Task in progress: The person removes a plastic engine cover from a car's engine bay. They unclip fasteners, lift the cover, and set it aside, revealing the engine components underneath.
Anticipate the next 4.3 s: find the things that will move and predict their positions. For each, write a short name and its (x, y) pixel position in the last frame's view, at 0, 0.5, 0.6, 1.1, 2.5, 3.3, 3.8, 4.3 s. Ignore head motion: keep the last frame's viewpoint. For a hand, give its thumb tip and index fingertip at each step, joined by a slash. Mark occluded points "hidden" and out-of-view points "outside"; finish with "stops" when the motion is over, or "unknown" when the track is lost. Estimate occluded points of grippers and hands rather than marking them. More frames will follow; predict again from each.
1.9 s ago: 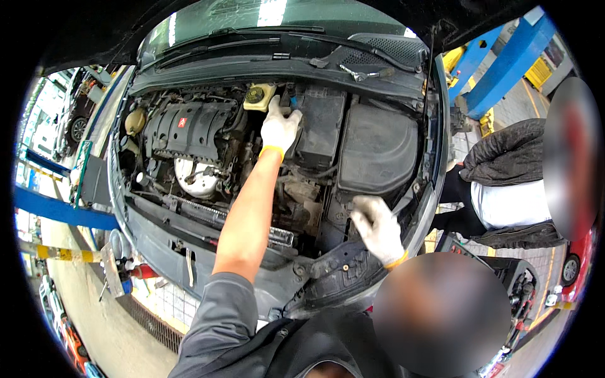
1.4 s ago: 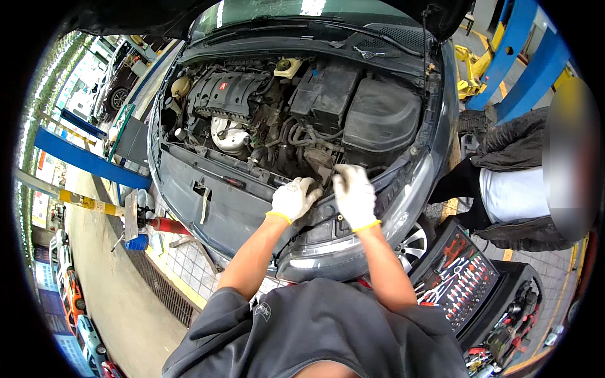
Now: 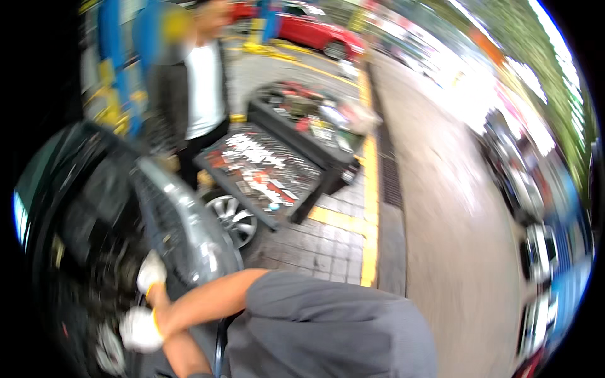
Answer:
left hand: (166, 253)/(165, 264) (160, 263)/(154, 274) (159, 264)/(152, 273) (138, 259)/(131, 262) (69, 239)/(67, 250) (92, 255)/(85, 252) (81, 245)/(80, 245) (78, 240)/(77, 244)
right hand: (136, 342)/(140, 334) (132, 337)/(132, 331) (130, 332)/(131, 326) (159, 236)/(151, 223) (159, 237)/(151, 225) (159, 238)/(151, 225) (161, 238)/(152, 225) (97, 266)/(101, 255)

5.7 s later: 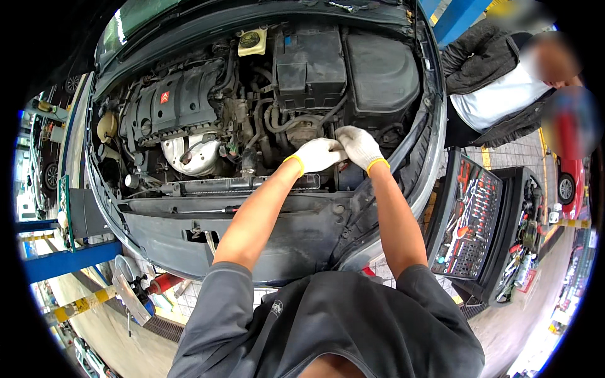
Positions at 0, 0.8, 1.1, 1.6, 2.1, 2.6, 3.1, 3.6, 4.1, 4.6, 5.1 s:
left hand: (344, 158)/(339, 157) (271, 107)/(280, 111) (266, 101)/(283, 110) (280, 103)/(285, 105) (275, 107)/(283, 109) (279, 106)/(289, 107) (284, 105)/(289, 107) (273, 108)/(281, 105) (273, 109)/(291, 97) (270, 110)/(288, 99) (268, 110)/(287, 106)
right hand: (342, 135)/(338, 133) (295, 137)/(301, 128) (326, 104)/(317, 116) (344, 102)/(324, 114) (342, 101)/(321, 111) (350, 102)/(327, 111) (351, 99)/(331, 112) (338, 104)/(324, 114) (340, 101)/(328, 100) (338, 105)/(328, 102) (339, 104)/(324, 104)

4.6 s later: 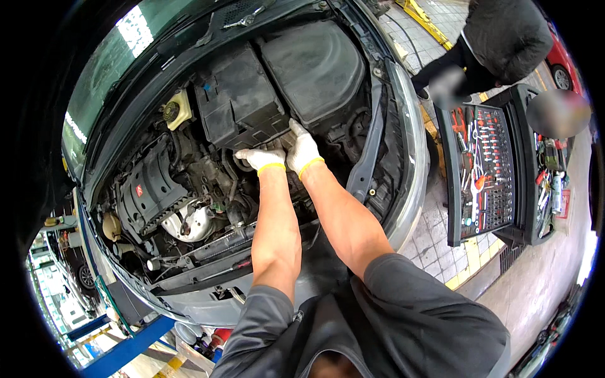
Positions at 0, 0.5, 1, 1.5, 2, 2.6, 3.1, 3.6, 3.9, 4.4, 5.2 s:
black plastic battery box cover: (240, 102) (235, 101) (243, 100) (244, 99) (241, 100) (242, 100) (241, 99) (237, 99) (236, 101) (238, 98) (213, 87)
left hand: (235, 154)/(248, 133) (233, 155)/(250, 140) (204, 92)/(203, 80) (205, 85)/(205, 85) (196, 89)/(197, 81) (202, 80)/(200, 80) (202, 82)/(198, 81) (213, 79)/(206, 80) (214, 76)/(207, 76) (200, 141)/(219, 142) (214, 134)/(221, 122)
right hand: (293, 118)/(284, 119) (293, 117)/(282, 122) (292, 120)/(274, 125) (289, 124)/(274, 129) (286, 125)/(273, 129) (286, 125)/(278, 128) (286, 125)/(275, 126) (294, 123)/(278, 128) (294, 122)/(277, 128) (298, 123)/(281, 127) (303, 130)/(292, 135)

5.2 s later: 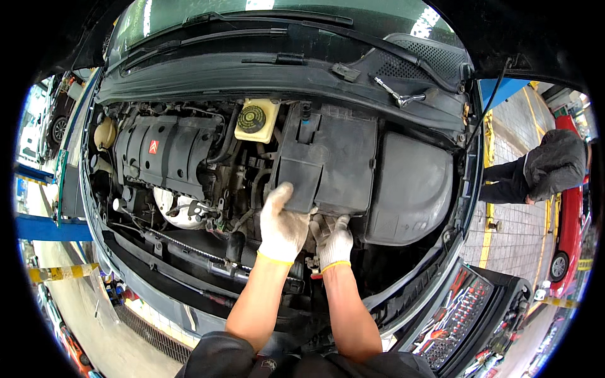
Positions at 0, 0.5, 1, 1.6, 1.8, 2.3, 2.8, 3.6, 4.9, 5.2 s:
black plastic battery box cover: (327, 159) (329, 161) (330, 160) (337, 159) (331, 161) (348, 155) (345, 152) (327, 156) (330, 158) (328, 172)
left hand: (279, 187)/(293, 174) (270, 166)/(296, 159) (265, 159)/(299, 148) (268, 155)/(304, 144) (279, 197)/(302, 178) (320, 264)/(322, 261) (312, 273)/(318, 263) (313, 267)/(308, 256) (299, 185)/(299, 179) (301, 186)/(302, 179)
right hand: (345, 216)/(332, 211) (350, 219)/(334, 214) (351, 217)/(334, 213) (357, 211)/(338, 209) (362, 206)/(335, 201) (373, 198)/(343, 187) (373, 188)/(341, 177) (360, 201)/(334, 187) (357, 210)/(334, 211) (360, 229)/(354, 230)

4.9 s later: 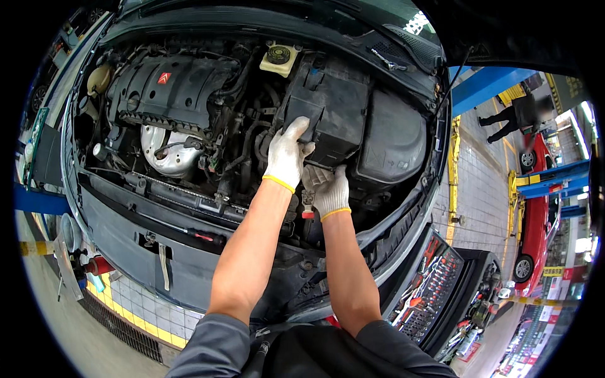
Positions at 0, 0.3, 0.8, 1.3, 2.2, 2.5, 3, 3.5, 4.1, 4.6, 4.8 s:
black plastic battery box cover: (327, 109) (329, 112) (322, 111) (317, 113) (325, 118) (320, 118) (313, 124) (313, 120) (316, 118) (319, 123) (319, 124)
left hand: (304, 119)/(301, 119) (306, 120)/(304, 118) (310, 118)/(307, 124) (311, 120)/(308, 124) (306, 129)/(305, 128) (319, 165)/(307, 160) (317, 217)/(319, 209) (295, 163)/(296, 166) (286, 159)/(302, 150) stops
right hand: (342, 164)/(321, 163) (354, 161)/(349, 165) (322, 81)/(341, 70) (317, 75)/(334, 70) (314, 71)/(325, 73) (314, 68)/(325, 67) (311, 68)/(322, 65) (310, 69)/(318, 69) (315, 77)/(326, 81) (314, 74)/(329, 78) (315, 77)/(325, 71)

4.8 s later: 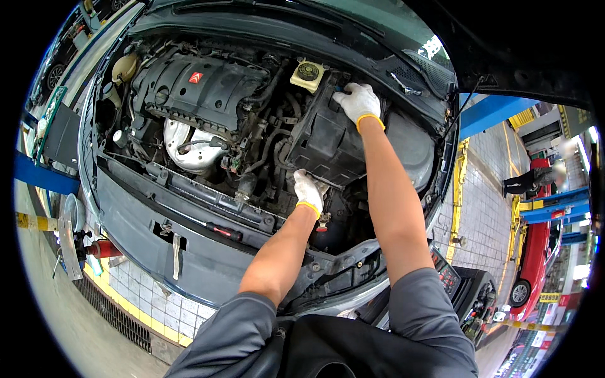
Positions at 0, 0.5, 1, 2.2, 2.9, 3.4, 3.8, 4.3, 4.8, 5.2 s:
black plastic battery box cover: (337, 137) (334, 134) (336, 136) (326, 121) (335, 130) (332, 128) (328, 126) stops
left hand: (301, 167)/(314, 162) (283, 148)/(298, 141) (284, 150)/(299, 146) (268, 133)/(269, 135) (335, 82)/(342, 82) (341, 81)/(340, 81) (341, 80)/(341, 80) (345, 87)/(340, 83) (338, 79)/(339, 79) (337, 81)/(342, 82)
right hand: (337, 93)/(347, 88) (335, 90)/(346, 89) (336, 89)/(349, 88) (358, 157)/(373, 158) (349, 183)/(323, 178) (347, 177)/(339, 166) (337, 181)/(325, 170) (341, 183)/(327, 170) (332, 177)/(326, 171) (337, 175)/(329, 169)

